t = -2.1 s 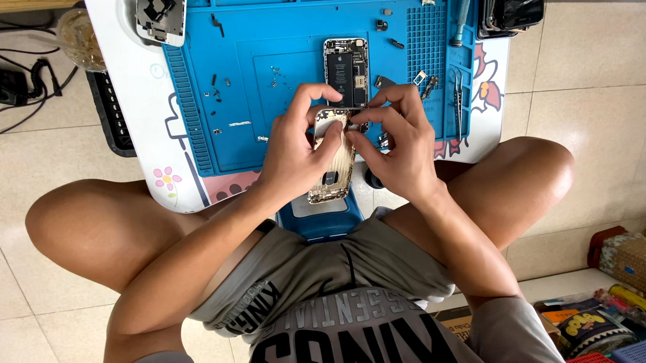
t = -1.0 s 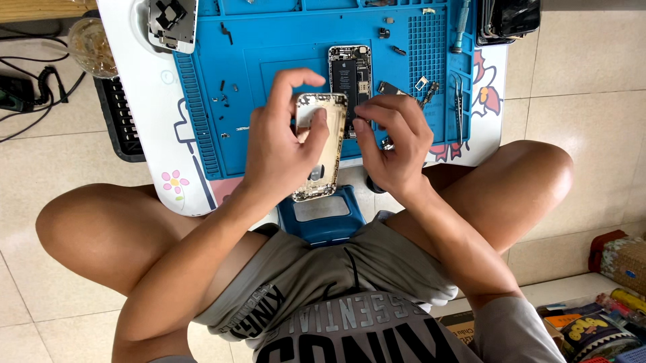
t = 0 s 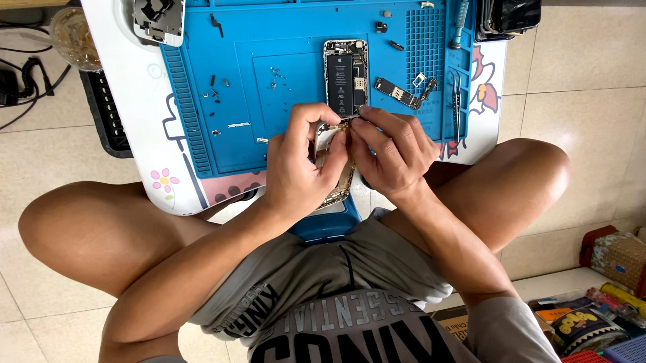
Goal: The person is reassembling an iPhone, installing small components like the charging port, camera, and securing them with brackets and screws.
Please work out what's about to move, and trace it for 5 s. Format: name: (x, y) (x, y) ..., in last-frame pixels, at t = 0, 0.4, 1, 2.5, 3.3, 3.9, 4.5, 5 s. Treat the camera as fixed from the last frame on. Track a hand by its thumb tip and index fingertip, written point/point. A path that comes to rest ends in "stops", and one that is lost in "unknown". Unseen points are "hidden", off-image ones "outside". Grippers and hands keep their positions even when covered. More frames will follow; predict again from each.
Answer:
gold iPhone rear housing: (334, 164) (333, 165) (334, 169) (354, 152) (356, 154) (358, 155) (351, 164) (237, 88)
left hand: (339, 132)/(337, 123) (340, 137)/(337, 133) (338, 138)/(332, 136) (360, 140)/(368, 123) (361, 144)/(372, 127) (363, 141)/(375, 128) (342, 129)/(337, 103) (219, 29)/(204, 9)
right hand: (356, 123)/(351, 125) (354, 126)/(353, 126) (354, 126)/(354, 127) (370, 129)/(369, 119) (374, 135)/(374, 127) (376, 140)/(375, 129) (381, 122)/(364, 95) (396, 92)/(385, 88)

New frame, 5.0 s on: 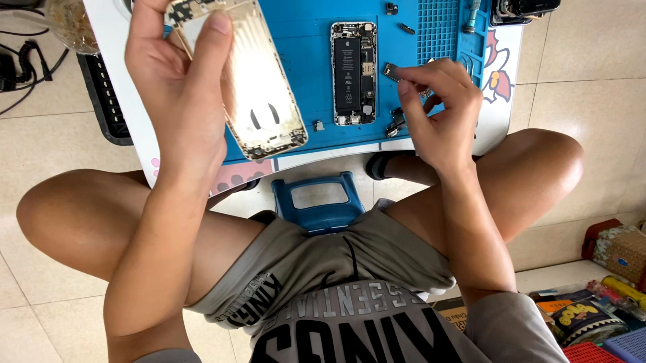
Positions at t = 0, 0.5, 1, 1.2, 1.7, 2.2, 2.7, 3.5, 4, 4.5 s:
gold iPhone rear housing: (240, 75) (264, 85) (301, 112) (331, 135) (336, 134) (334, 135) (328, 147) (329, 147) (326, 149) (330, 142)
small silver phone component: (318, 125) (318, 125) (344, 117) (370, 113) (369, 119) (364, 128) (364, 134) stops
left hand: (222, 10)/outside (248, 28)/(258, 18) (327, 90)/(336, 71) (367, 118)/(370, 104) (367, 114)/(367, 113) (357, 124)/(358, 127) (359, 132)/(361, 135) (358, 134)/(359, 138) (358, 134)/(362, 137) (360, 126)/(358, 133)
right hand: (407, 81)/(395, 76) (323, 132)/(325, 119) (342, 118)/(351, 117) (372, 115)/(380, 111) (365, 123)/(371, 121) (363, 128)/(369, 130) (362, 133)/(369, 136) (363, 136)/(369, 136) (360, 135)/(368, 134) (364, 131)/(372, 130)

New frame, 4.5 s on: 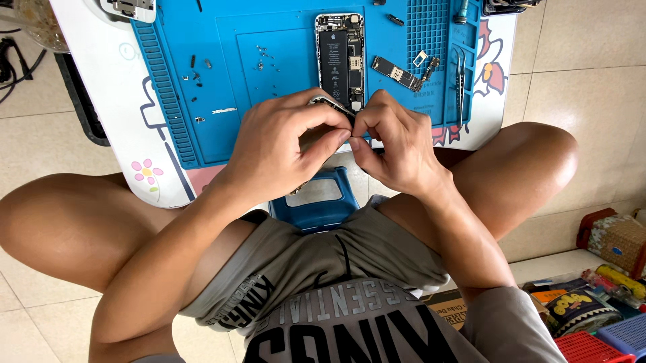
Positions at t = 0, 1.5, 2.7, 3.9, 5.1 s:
gold iPhone rear housing: (316, 144) (315, 143) (311, 153) (321, 141) (329, 140)
small silver phone component: (351, 135) (349, 134) (347, 142) (357, 142) (364, 139)
left hand: (347, 127)/(346, 133) (346, 123)/(345, 130) (343, 134)/(348, 137) (354, 134)/(350, 134) (360, 130)/(362, 129)
right hand: (352, 131)/(360, 129) (352, 131)/(360, 130) (344, 143)/(354, 138) (353, 139)/(365, 139) (365, 142)/(376, 134)

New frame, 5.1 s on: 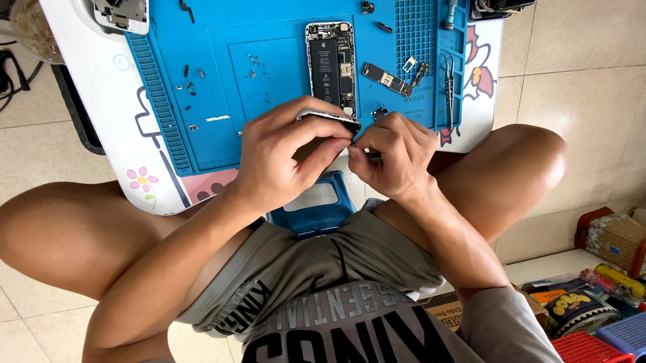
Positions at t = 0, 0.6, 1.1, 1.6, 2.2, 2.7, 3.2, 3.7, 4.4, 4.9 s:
gold iPhone rear housing: (317, 144) (319, 146) (321, 144) (324, 148) (310, 144) (310, 147) (312, 150) (323, 149) (318, 159) (322, 156)
small silver phone component: (352, 143) (351, 144) (352, 142) (352, 144) (339, 120) (338, 121) (334, 112) (345, 106) (341, 112) (335, 111)
left hand: (347, 134)/(349, 134) (344, 131)/(347, 134) (345, 131)/(347, 132) (345, 134)/(347, 133) (329, 119)/(337, 115) (329, 119)/(337, 115) (326, 106)/(336, 101) (333, 117)/(345, 100) (328, 122)/(323, 82) (330, 121)/(335, 96)
right hand: (354, 146)/(365, 138) (352, 147)/(363, 138) (353, 144)/(364, 138) (354, 146)/(366, 140) (361, 104)/(368, 108) (348, 110)/(348, 103) (338, 118)/(338, 109) (350, 107)/(347, 104) (351, 110)/(346, 109) (347, 108)/(344, 115)

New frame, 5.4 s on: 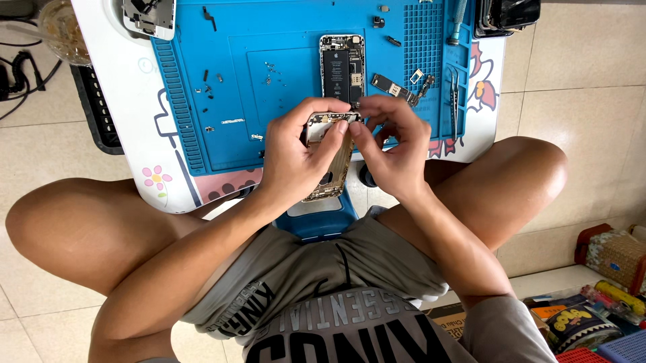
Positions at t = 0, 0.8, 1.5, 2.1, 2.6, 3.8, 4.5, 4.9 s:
gold iPhone rear housing: (330, 156) (331, 161) (327, 157) (272, 129) (140, 145) (163, 141) stops
left hand: (343, 124)/(350, 109) (343, 127)/(349, 116) (340, 127)/(349, 119) (292, 80)/(285, 55) (164, 106)/(147, 104) (172, 95)/(139, 70) (322, 123)/(322, 132) (320, 130)/(317, 118)
right hand: (354, 120)/(362, 103) (362, 123)/(354, 109) (355, 129)/(352, 114) (376, 106)/(371, 104) (359, 135)/(359, 140) (363, 116)/(365, 114) (342, 145)/(354, 155) (367, 114)/(365, 113)

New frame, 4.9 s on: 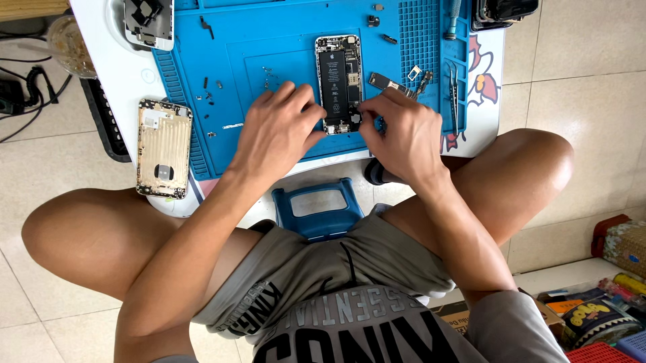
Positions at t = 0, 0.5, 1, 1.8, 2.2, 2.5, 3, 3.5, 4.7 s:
open silver iPhone with black battery: (339, 84) (339, 84) (339, 84) (331, 82) (330, 82) (329, 80) (356, 133) (359, 139) (336, 153)
left hand: (318, 131)/(315, 120) (320, 131)/(318, 131) (311, 124)/(313, 117) (310, 117)/(314, 102) (313, 118)/(315, 97) (316, 115)/(323, 75) (350, 142)/(348, 133) (359, 148)/(351, 137) (346, 130)/(336, 123)
right hand: (365, 114)/(362, 113) (356, 121)/(357, 123) (334, 144)/(340, 154) (324, 124)/(360, 73) (323, 120)/(363, 87) (332, 112)/(354, 105) (383, 101)/(369, 98) (385, 120)/(378, 114) (353, 136)/(349, 129)

